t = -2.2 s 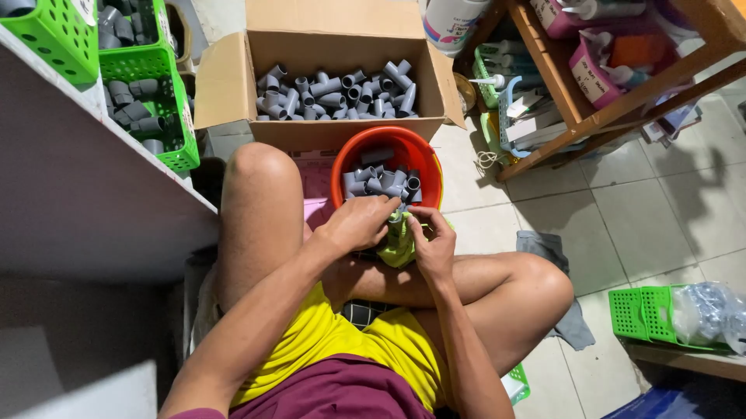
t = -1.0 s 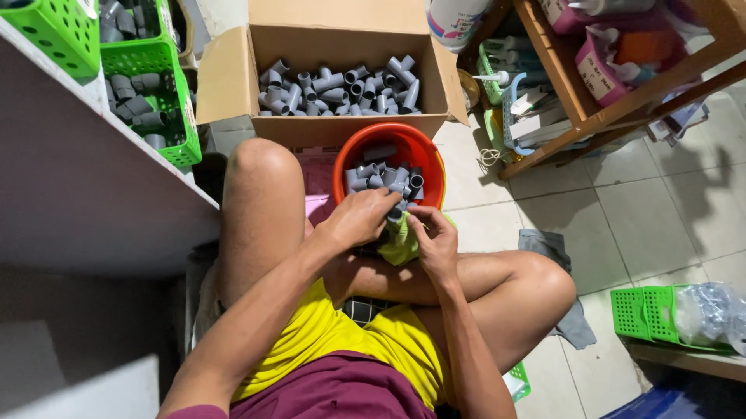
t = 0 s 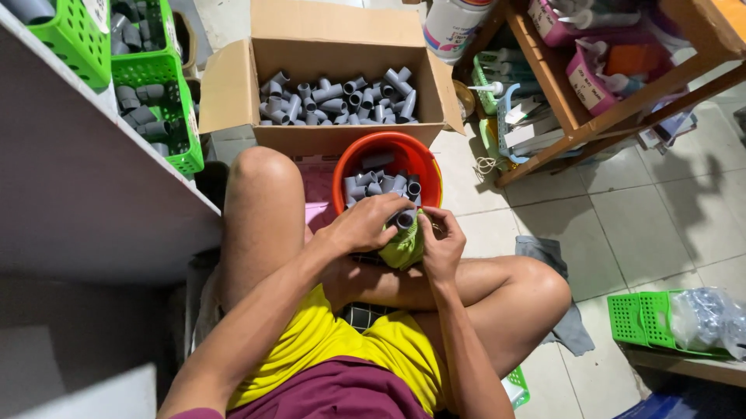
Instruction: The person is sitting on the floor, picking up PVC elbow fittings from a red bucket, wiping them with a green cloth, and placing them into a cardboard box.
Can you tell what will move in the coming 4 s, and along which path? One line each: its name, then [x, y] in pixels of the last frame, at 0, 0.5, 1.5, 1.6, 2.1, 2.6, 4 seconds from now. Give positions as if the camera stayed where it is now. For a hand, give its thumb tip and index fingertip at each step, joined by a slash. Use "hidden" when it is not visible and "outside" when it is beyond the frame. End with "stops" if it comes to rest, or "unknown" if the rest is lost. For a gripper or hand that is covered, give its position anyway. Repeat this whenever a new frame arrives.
gray PVC tee fitting: [402, 219] [405, 214] [403, 202] [402, 201] [407, 201] [415, 204] [421, 219]
left hand: [396, 229]/[410, 206] [397, 225]/[410, 201] [395, 219]/[411, 193] [397, 216]/[411, 193] [406, 217]/[416, 192] [410, 217]/[414, 197] [413, 234]/[427, 209]
right hand: [418, 215]/[424, 207] [417, 213]/[424, 205] [417, 216]/[421, 205] [417, 216]/[421, 204] [419, 215]/[426, 208] [421, 217]/[423, 207] [449, 212]/[428, 223]

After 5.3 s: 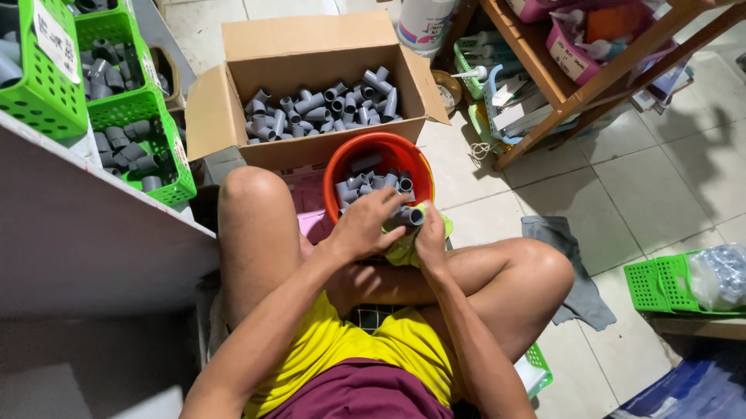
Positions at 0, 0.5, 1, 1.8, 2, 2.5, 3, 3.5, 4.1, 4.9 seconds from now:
gray PVC tee fitting: [407, 216] [403, 221] [399, 211] [402, 208] [400, 207] [400, 195] [397, 192] [394, 188] stops
left hand: [401, 233]/[411, 199] [392, 239]/[417, 201] [406, 222]/[409, 200] [407, 216]/[394, 189] [401, 210]/[404, 197] [397, 216]/[403, 178] [394, 209]/[398, 175] [389, 205]/[388, 173] [384, 208]/[390, 176] [384, 208]/[385, 175]
right hand: [429, 203]/[410, 211] [429, 202]/[412, 215] [423, 202]/[411, 205] [428, 204]/[412, 203] [426, 202]/[412, 201] [419, 205]/[414, 199] [424, 201]/[419, 189] [408, 210]/[411, 195] [407, 211]/[410, 203] [400, 214]/[414, 199]

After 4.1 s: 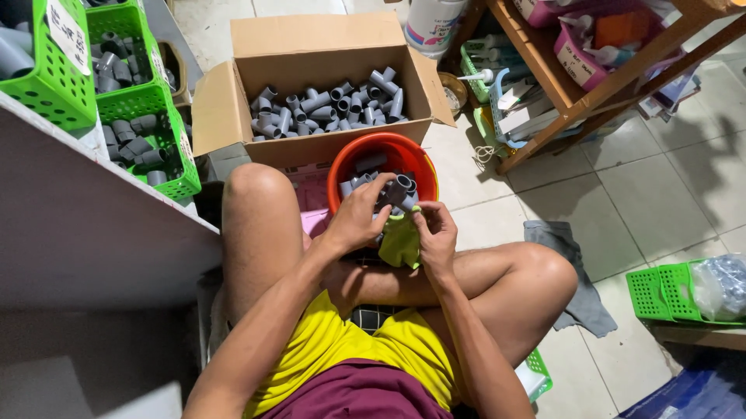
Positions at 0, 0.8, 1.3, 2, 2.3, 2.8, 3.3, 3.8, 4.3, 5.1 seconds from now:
left hand: [388, 210]/[395, 178] [388, 209]/[390, 177] [393, 213]/[389, 182] [393, 213]/[389, 181] [392, 212]/[392, 181] [390, 213]/[392, 181] [387, 214]/[391, 182] [386, 214]/[391, 182] [382, 220]/[385, 187] [382, 226]/[380, 192]
right hand: [411, 213]/[414, 205] [404, 217]/[418, 202] [411, 212]/[415, 202] [403, 218]/[412, 202] [401, 218]/[408, 205] [401, 219]/[409, 206] [399, 219]/[408, 207] [398, 220]/[407, 208] [395, 223]/[403, 213] [391, 224]/[398, 217]

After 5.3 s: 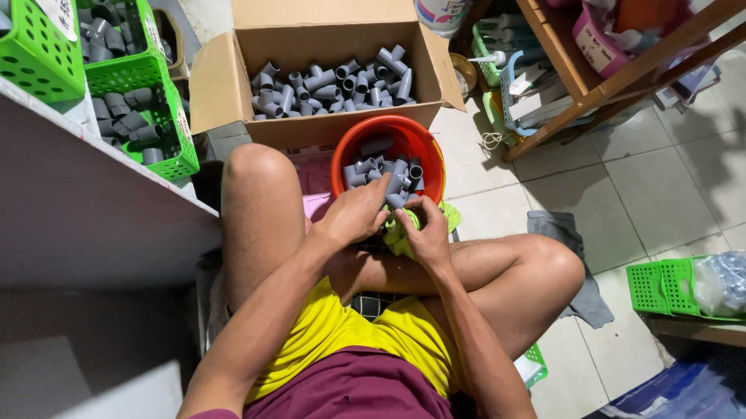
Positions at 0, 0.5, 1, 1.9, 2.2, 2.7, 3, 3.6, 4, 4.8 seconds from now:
left hand: [383, 214]/[383, 179] [384, 213]/[384, 178] [386, 207]/[391, 172] stops

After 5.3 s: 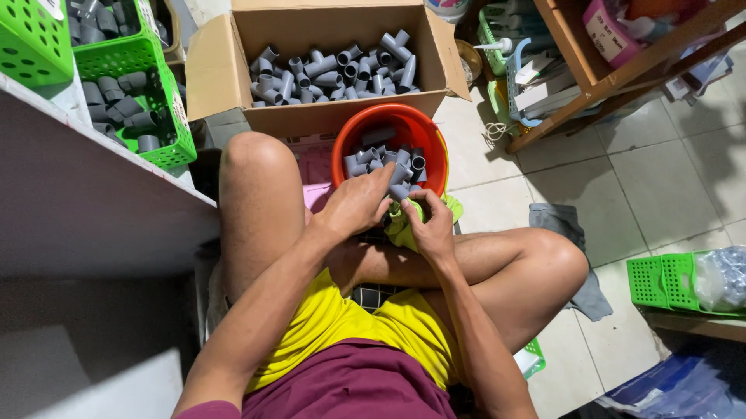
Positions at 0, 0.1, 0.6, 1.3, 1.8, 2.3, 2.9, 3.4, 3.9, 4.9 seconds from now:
left hand: [385, 203]/[388, 169] [385, 203]/[388, 169] [384, 200]/[387, 168] [393, 193]/[401, 158] [399, 192]/[403, 162] [399, 194]/[403, 163] [396, 194]/[399, 165] [393, 195]/[395, 164] [384, 205]/[383, 173] [387, 198]/[386, 169]

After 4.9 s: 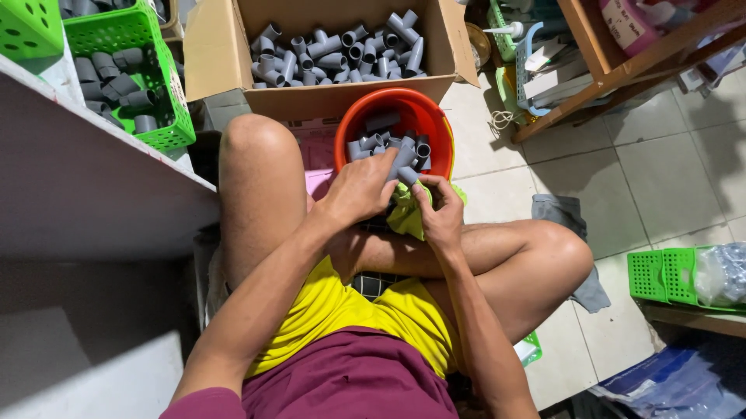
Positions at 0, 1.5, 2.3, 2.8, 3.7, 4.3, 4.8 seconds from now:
left hand: [392, 185]/[392, 155] [402, 187]/[401, 151] [396, 188]/[395, 154] [382, 199]/[382, 164] [391, 187]/[390, 162] [395, 180]/[393, 158] [402, 181]/[398, 157]

